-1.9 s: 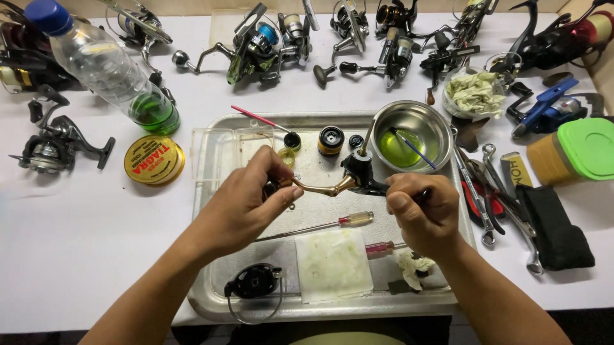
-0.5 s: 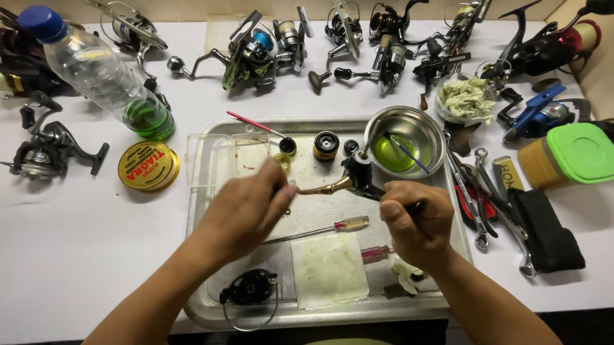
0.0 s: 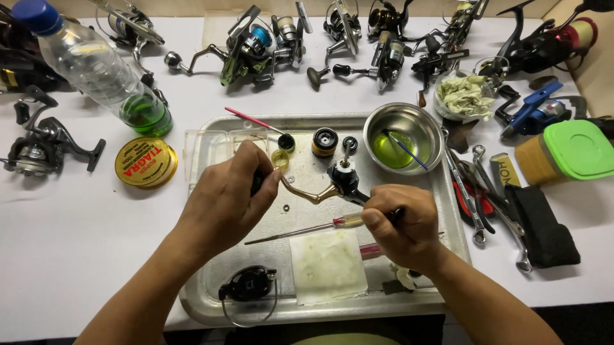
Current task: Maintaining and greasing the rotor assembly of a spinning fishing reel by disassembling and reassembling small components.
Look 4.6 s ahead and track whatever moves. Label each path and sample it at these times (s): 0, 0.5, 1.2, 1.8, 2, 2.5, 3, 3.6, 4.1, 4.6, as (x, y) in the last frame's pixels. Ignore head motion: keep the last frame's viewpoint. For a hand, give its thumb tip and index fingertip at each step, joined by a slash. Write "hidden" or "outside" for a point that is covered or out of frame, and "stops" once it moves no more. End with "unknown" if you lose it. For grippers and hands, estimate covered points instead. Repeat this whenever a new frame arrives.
black reel body with gold handle: (345, 183) (354, 174) (348, 182) (343, 179) (345, 180) (360, 199) (378, 194) (372, 188) (373, 193) (376, 192)
left hand: (277, 177)/(261, 174) (301, 234)/(296, 224) (280, 183)/(274, 175) (305, 208)/(309, 198) (307, 208)/(309, 200) (316, 223)/(322, 213) (315, 233)/(314, 224) (321, 221)/(309, 226) (346, 250)/(338, 229) (354, 241)/(345, 232)
right hand: (365, 212)/(370, 225) (376, 199)/(382, 220) (379, 206)/(382, 225) (394, 205)/(366, 207) (427, 191)/(373, 184) (388, 169)/(379, 164) (409, 172)/(410, 170) (406, 161)/(405, 161) (400, 166)/(402, 170) (403, 168)/(405, 173)

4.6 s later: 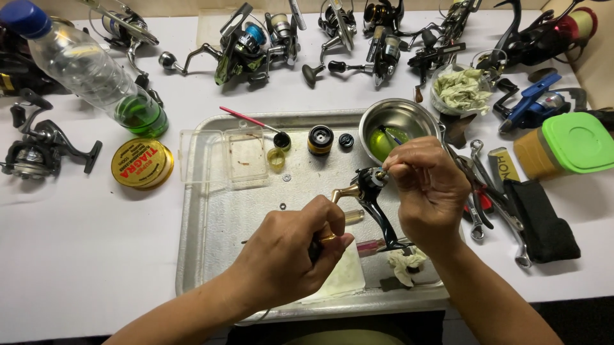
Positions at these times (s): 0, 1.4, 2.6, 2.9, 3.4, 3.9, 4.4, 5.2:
black reel body with gold handle: (367, 188) (335, 158) (339, 154) (343, 147) (348, 144) (342, 150) (337, 161) (328, 176)
left hand: (346, 237)/(337, 229) (318, 234)/(310, 228) (268, 152)/(264, 143) (314, 214)/(307, 206) (288, 191)/(282, 181) (289, 207)/(278, 190) (287, 201)/(272, 194) (283, 186)/(277, 179)
right hand: (395, 163)/(397, 167) (377, 190)/(363, 187) (374, 183)/(366, 184) (377, 175)/(368, 176) (389, 179)/(378, 179) (373, 186)/(365, 187) (365, 192)/(356, 196) (360, 184)/(354, 196)

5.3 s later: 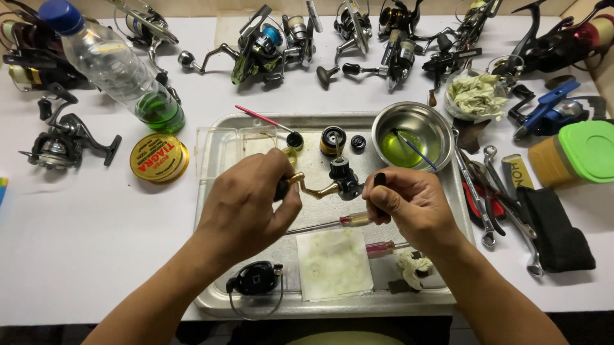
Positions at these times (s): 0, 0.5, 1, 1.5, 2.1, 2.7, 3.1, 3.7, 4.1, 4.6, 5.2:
black reel body with gold handle: (343, 179) (346, 167) (335, 177) (283, 137) (281, 148) (259, 141) (264, 143) (250, 131) (240, 126) (242, 134) (249, 137)
crumpled white tissue: (414, 267) (414, 267) (414, 267) (414, 267) (408, 260) (413, 247) (414, 248) (418, 243) (415, 239) (398, 241) (398, 241)
left hand: (298, 186)/(289, 179) (274, 163)/(295, 149) (314, 189)/(332, 167) (271, 143)/(284, 122) (267, 158)/(263, 136) (253, 150)/(263, 129) (261, 159)/(261, 131) (244, 140)/(250, 125) (235, 134)/(243, 124) (233, 141)/(242, 131) (242, 144)/(250, 133)
right hand: (373, 188)/(366, 199) (403, 185)/(390, 189) (406, 207)/(388, 209) (396, 158)/(392, 141) (406, 270)/(415, 260) (420, 257)/(420, 250) (416, 265)/(413, 262) (412, 262)/(417, 257) (434, 254)/(411, 244) (362, 270)/(356, 257) (250, 277)/(222, 276)

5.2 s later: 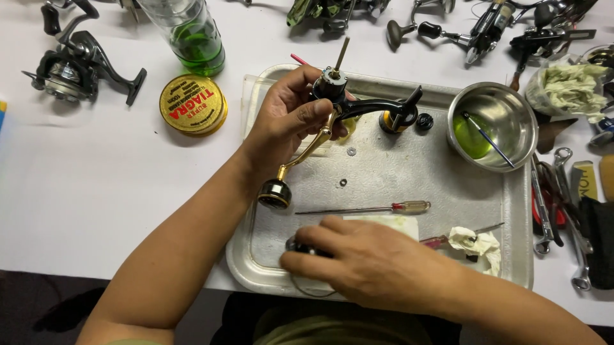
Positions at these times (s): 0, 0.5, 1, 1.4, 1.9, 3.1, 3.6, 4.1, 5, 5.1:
black reel body with gold handle: (334, 99) (357, 129) (383, 165) (385, 172) (384, 171) (378, 176) (372, 180) (375, 182) (374, 174) (373, 175)
black rotor with wire bail: (309, 249) (517, 111) (445, 135) (431, 145) (415, 165) (394, 169) (384, 167) (383, 168) (383, 157) (380, 158)
left hand: (328, 107)/(331, 93) (360, 146)/(342, 119) (390, 188)/(368, 158) (391, 193)/(372, 165) (391, 195)/(390, 163) (383, 179)/(388, 148) (376, 176)/(380, 148) (376, 177)/(383, 149) (378, 167)/(376, 136) (377, 167)/(373, 137)
right hand: (316, 265)/(284, 260) (562, 129)/(558, 59) (486, 147)/(480, 82) (458, 170)/(475, 108) (437, 185)/(459, 140) (423, 185)/(454, 143) (426, 185)/(431, 125) (419, 175)/(415, 140) (402, 196)/(418, 174) (399, 191)/(411, 177)

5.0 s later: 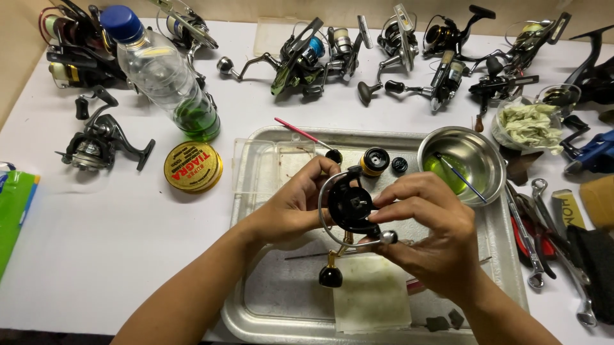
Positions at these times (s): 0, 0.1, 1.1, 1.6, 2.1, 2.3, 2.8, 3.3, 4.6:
black reel body with gold handle: (341, 220) (340, 221) (349, 222) (348, 219) (346, 212) (346, 214) (347, 216) (352, 221) (351, 234)
black rotor with wire bail: (352, 203) (351, 204) (359, 216) (357, 202) (354, 194) (352, 196) (354, 200) (356, 213) (358, 228)
left hand: (342, 214)/(340, 186) (343, 213)/(338, 187) (347, 226)/(345, 196) (343, 214)/(338, 187) (342, 209)/(333, 180) (341, 211)/(336, 179) (341, 214)/(339, 181) (345, 222)/(342, 194) (343, 233)/(346, 202)
right hand: (362, 239)/(373, 219) (361, 235)/(368, 222) (363, 253)/(398, 192) (367, 231)/(402, 183) (374, 223)/(388, 197) (367, 226)/(386, 198) (371, 240)/(385, 215) (364, 257)/(391, 170) (417, 248)/(388, 182)

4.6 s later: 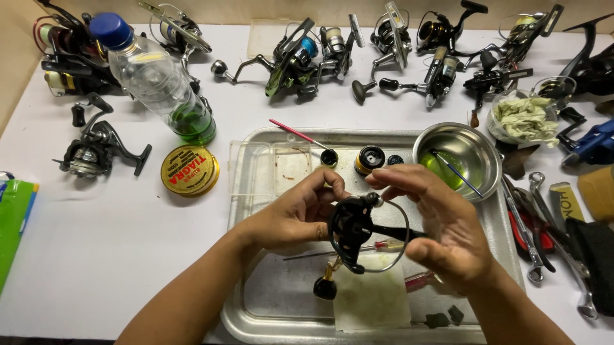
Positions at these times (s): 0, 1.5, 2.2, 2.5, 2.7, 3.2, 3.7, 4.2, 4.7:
black reel body with gold handle: (345, 233) (341, 230) (342, 217) (345, 219) (345, 221) (345, 222) (348, 219) (346, 225) (344, 214)
black rotor with wire bail: (351, 227) (353, 214) (345, 209) (348, 213) (349, 217) (350, 216) (351, 215) (351, 218) (349, 199)
left hand: (337, 232)/(340, 201) (335, 226)/(336, 194) (334, 219)/(332, 186) (339, 222)/(336, 191) (339, 224)/(338, 192) (339, 225)/(337, 193) (341, 224)/(341, 194) (341, 229)/(337, 195) (338, 207)/(327, 182)
right hand: (408, 246)/(379, 181) (389, 235)/(388, 209) (371, 265)/(383, 233) (370, 273)/(385, 173) (365, 279)/(370, 184) (363, 277)/(370, 177) (353, 247)/(373, 177) (353, 244)/(370, 181) (375, 222)/(389, 189)

